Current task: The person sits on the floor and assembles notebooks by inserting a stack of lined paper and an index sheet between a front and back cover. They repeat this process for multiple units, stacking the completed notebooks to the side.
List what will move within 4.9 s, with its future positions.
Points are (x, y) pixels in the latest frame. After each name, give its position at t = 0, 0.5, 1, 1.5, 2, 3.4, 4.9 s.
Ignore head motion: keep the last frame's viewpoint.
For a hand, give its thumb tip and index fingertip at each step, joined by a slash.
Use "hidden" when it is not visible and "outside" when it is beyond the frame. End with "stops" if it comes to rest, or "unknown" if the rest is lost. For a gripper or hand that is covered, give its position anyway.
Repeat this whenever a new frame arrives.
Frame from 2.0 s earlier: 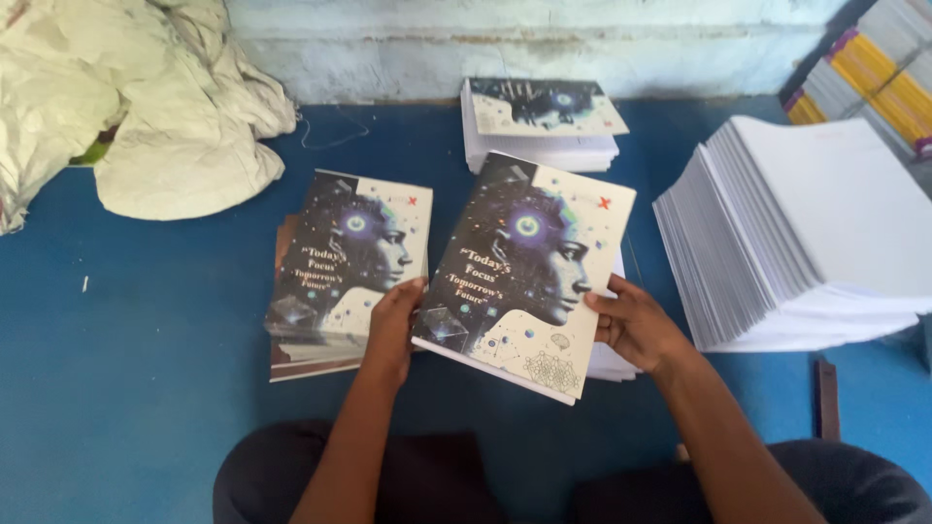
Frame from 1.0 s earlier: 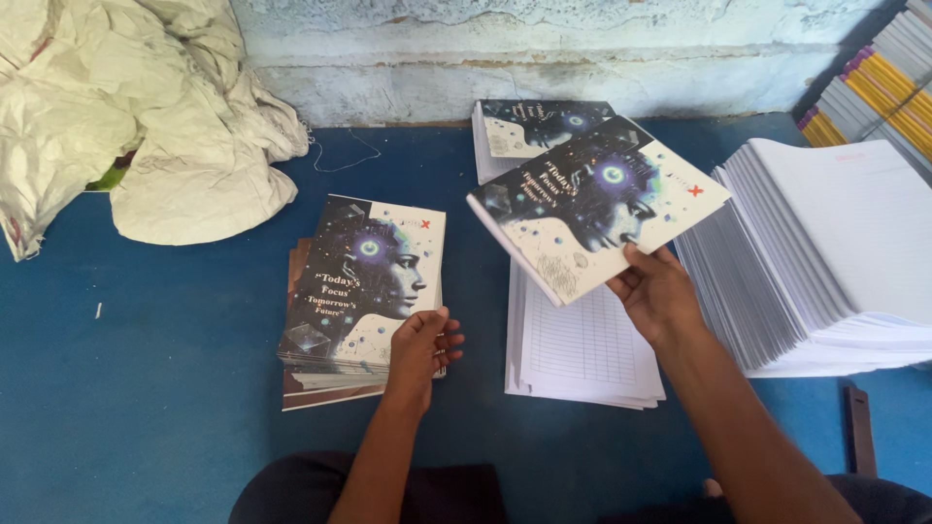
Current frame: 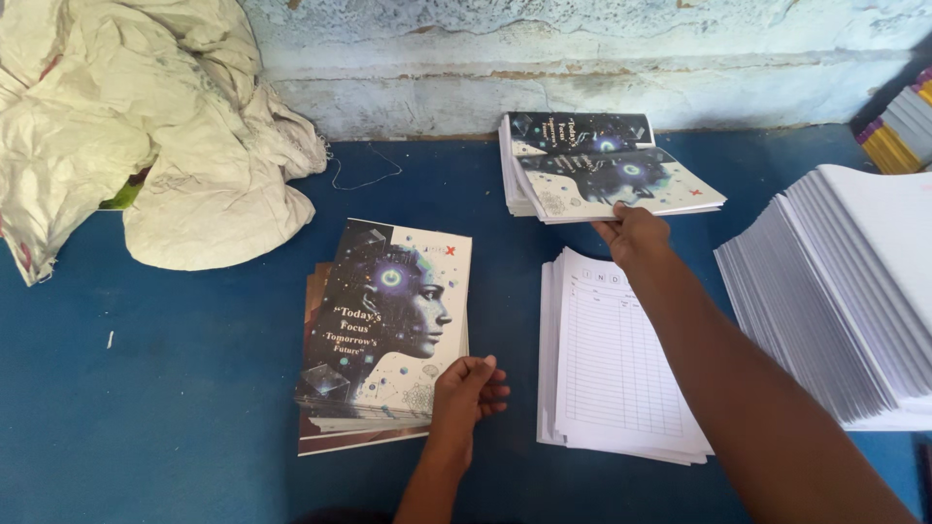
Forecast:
notebook with printed face cover: (617, 183) (601, 155) (593, 148) (589, 142) (606, 150) stops
left hand: (490, 358)/(495, 371) (492, 353)/(498, 369) (494, 356)/(497, 372) (495, 355)/(498, 371) (509, 361)/(498, 381) (555, 440)/(558, 424) (557, 433)/(538, 440)
right hand: (619, 204)/(615, 206) (599, 185)/(594, 186) (583, 177)/(580, 178) (580, 174)/(594, 201) (614, 159)/(609, 205) (659, 371)/(652, 374) (892, 324)/outside

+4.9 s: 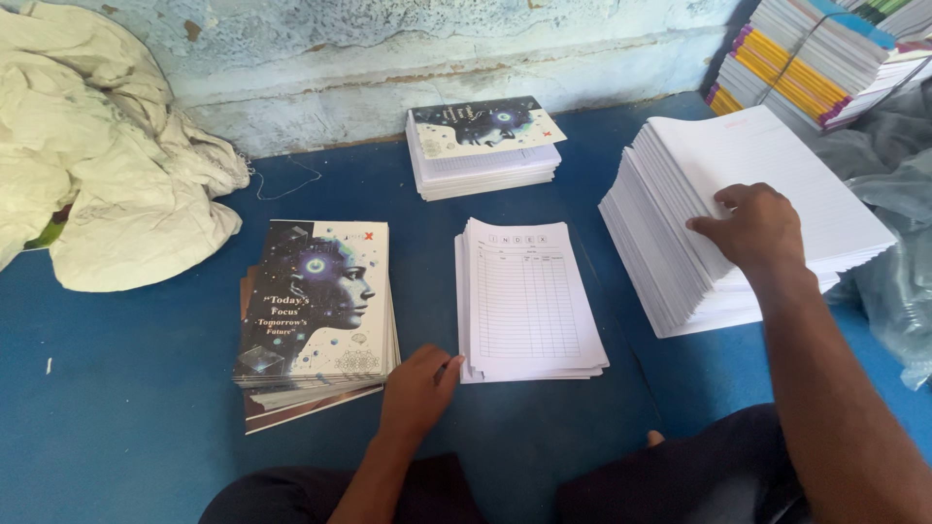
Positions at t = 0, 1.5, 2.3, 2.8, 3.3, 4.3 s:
bundle of lined paper: (769, 186) (728, 208) (659, 228) (598, 217) (581, 233) (592, 233)
left hand: (459, 359)/(445, 369) (520, 314)/(534, 313) (628, 246)/(622, 235) (566, 247)/(563, 223) (524, 262)/(525, 233) (556, 380)/(551, 340)
right hand: (696, 226)/(722, 203) (690, 238)/(705, 221) (631, 276)/(638, 259) (643, 251)/(679, 214) (632, 265)/(622, 261) (638, 262)/(637, 248)

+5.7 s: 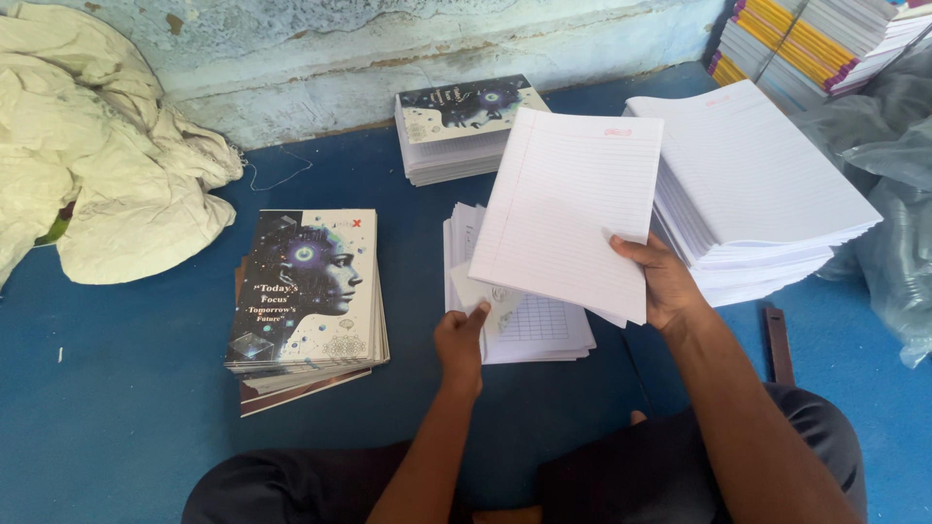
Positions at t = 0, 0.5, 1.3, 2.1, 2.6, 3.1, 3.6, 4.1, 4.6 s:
bundle of lined paper: (571, 211) (572, 214) (541, 266) (542, 211) (496, 173) hidden hidden hidden hidden
folded index sheet: (517, 310) (462, 282) (447, 279) (469, 308) (467, 301) (451, 290) (440, 289) stops
left hand: (485, 305)/(479, 328) (434, 312)/(449, 309) (448, 306)/(450, 291) (423, 294)/(430, 305) (426, 282)/(449, 284) (416, 275)/(440, 275) (413, 266)/(438, 265) (414, 265)/(438, 265) (437, 272)/(446, 269)
right hand: (611, 239)/(617, 229) (607, 242)/(619, 226) (566, 281)/(574, 264) (545, 289)/(549, 266) (540, 292)/(534, 271) (537, 291)/(528, 271) stops

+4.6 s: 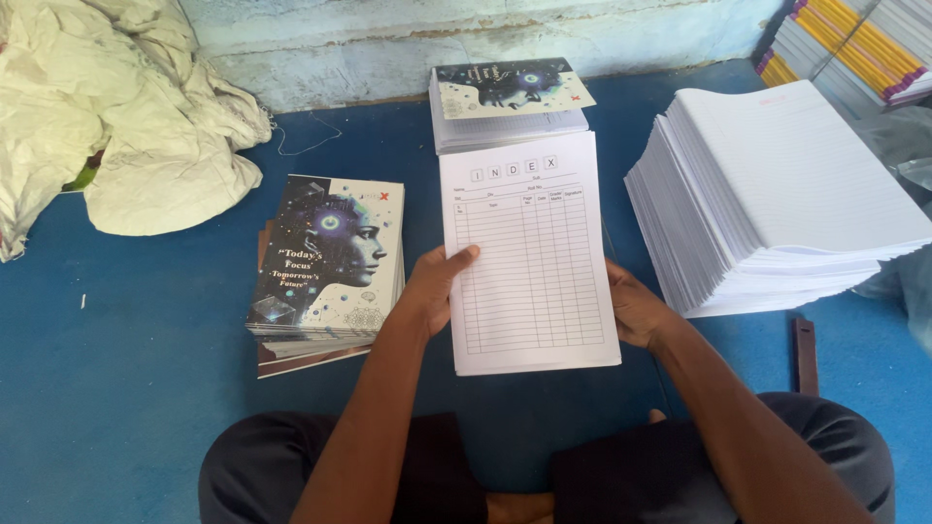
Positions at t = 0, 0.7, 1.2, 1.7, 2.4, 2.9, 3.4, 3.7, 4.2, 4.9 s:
folded index sheet: (529, 256) (529, 250) (560, 247) (537, 240) (526, 263) (538, 252) (541, 250) (546, 247) (544, 250) (539, 257)
printed face notebook cover: (331, 252) (331, 252) (331, 252) (331, 252) (331, 252) (331, 252) (331, 252) (331, 252) (352, 255) (354, 256)
left hand: (475, 250)/(481, 248) (499, 247)/(504, 232) (525, 253)/(530, 239) (495, 247)/(500, 234) (484, 258)/(483, 254) (489, 284)/(489, 271) (421, 258)/(413, 264) (404, 317)/(357, 276) (380, 336)/(371, 300) (372, 282)/(368, 287)
right hand: (572, 282)/(561, 258) (588, 241)/(559, 257) (556, 272)/(549, 259) (557, 285)/(544, 264) (561, 277)/(554, 265) (571, 271)/(565, 257) (577, 271)/(574, 252) (582, 270)/(576, 249) (578, 272)/(577, 251) (575, 275)/(573, 256)

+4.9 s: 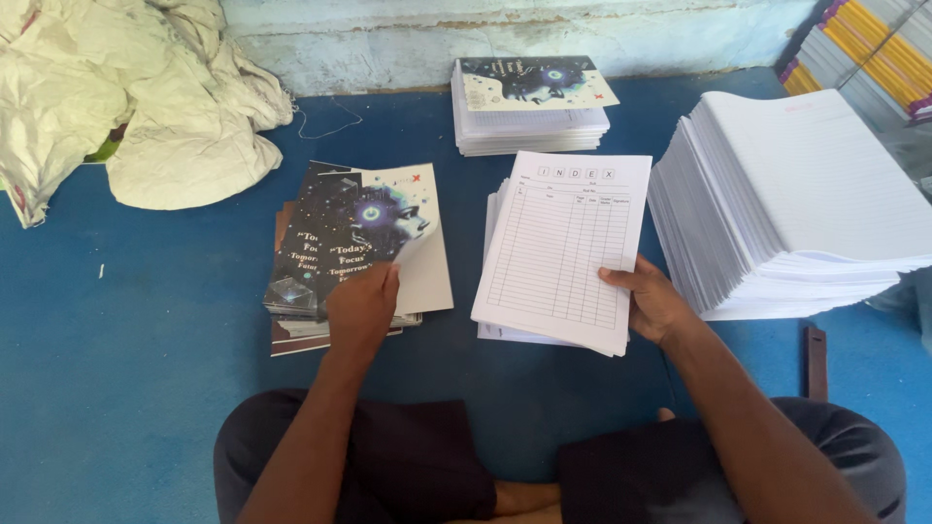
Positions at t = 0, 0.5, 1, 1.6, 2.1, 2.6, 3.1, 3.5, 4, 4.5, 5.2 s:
folded index sheet: (564, 250) (518, 242) (470, 235) (468, 222) (522, 218) hidden hidden hidden hidden hidden hidden
printed face notebook cover: (382, 240) (375, 216) (372, 225) (393, 233) (427, 238) (465, 256) (470, 262) (471, 263) (474, 261) (472, 261) (463, 263)
left hand: (396, 268)/(391, 273) (385, 257)/(384, 262) (387, 267)/(385, 263) (339, 259)/(338, 254) (365, 265)/(370, 247) (391, 268)/(402, 251) (398, 271)/(415, 255) (398, 271)/(415, 256) (411, 270)/(419, 251) (420, 276)/(417, 255) (412, 276)/(412, 259)
right hand: (600, 271)/(597, 251) (547, 261)/(546, 238) (474, 256)/(475, 234) (468, 255)/(466, 230) (513, 264)/(507, 235) (526, 282)/(520, 250) (524, 289)/(519, 256) (524, 292)/(518, 258) (529, 283)/(524, 266) (524, 289)/(517, 268) (542, 252)/(525, 249)

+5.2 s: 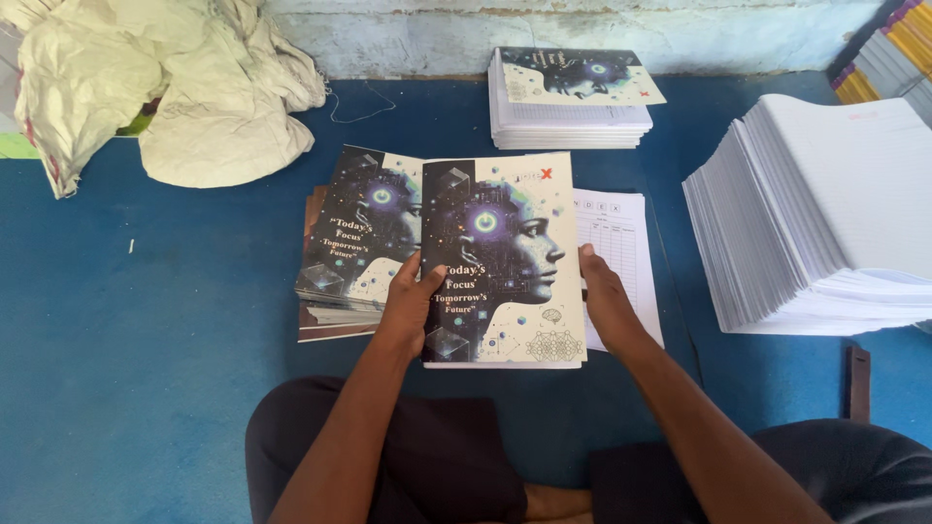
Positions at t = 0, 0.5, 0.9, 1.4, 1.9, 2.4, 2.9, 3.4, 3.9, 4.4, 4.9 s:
printed face notebook cover: (501, 259) (504, 269) (512, 267) (597, 122) (607, 57) (592, 58) (569, 72) (573, 73) (576, 65) stops
left hand: (445, 269)/(444, 251) (450, 269)/(452, 249) (431, 248)/(454, 246) (448, 259)/(450, 268) (461, 248)/(463, 266) (464, 239)/(464, 256) (489, 260)/(490, 277) (490, 261)/(491, 277) (493, 265)/(480, 281) (489, 264)/(482, 281) (498, 283)/(500, 287)
right hand: (581, 252)/(560, 247) (564, 286)/(556, 272) (570, 286)/(564, 262) (625, 166)/(621, 153) (616, 89)/(609, 89) (588, 82)/(583, 84) (562, 103)/(559, 106) (560, 104)/(556, 112) (579, 83)/(577, 116) (598, 130)/(595, 154) (603, 224)/(611, 231)

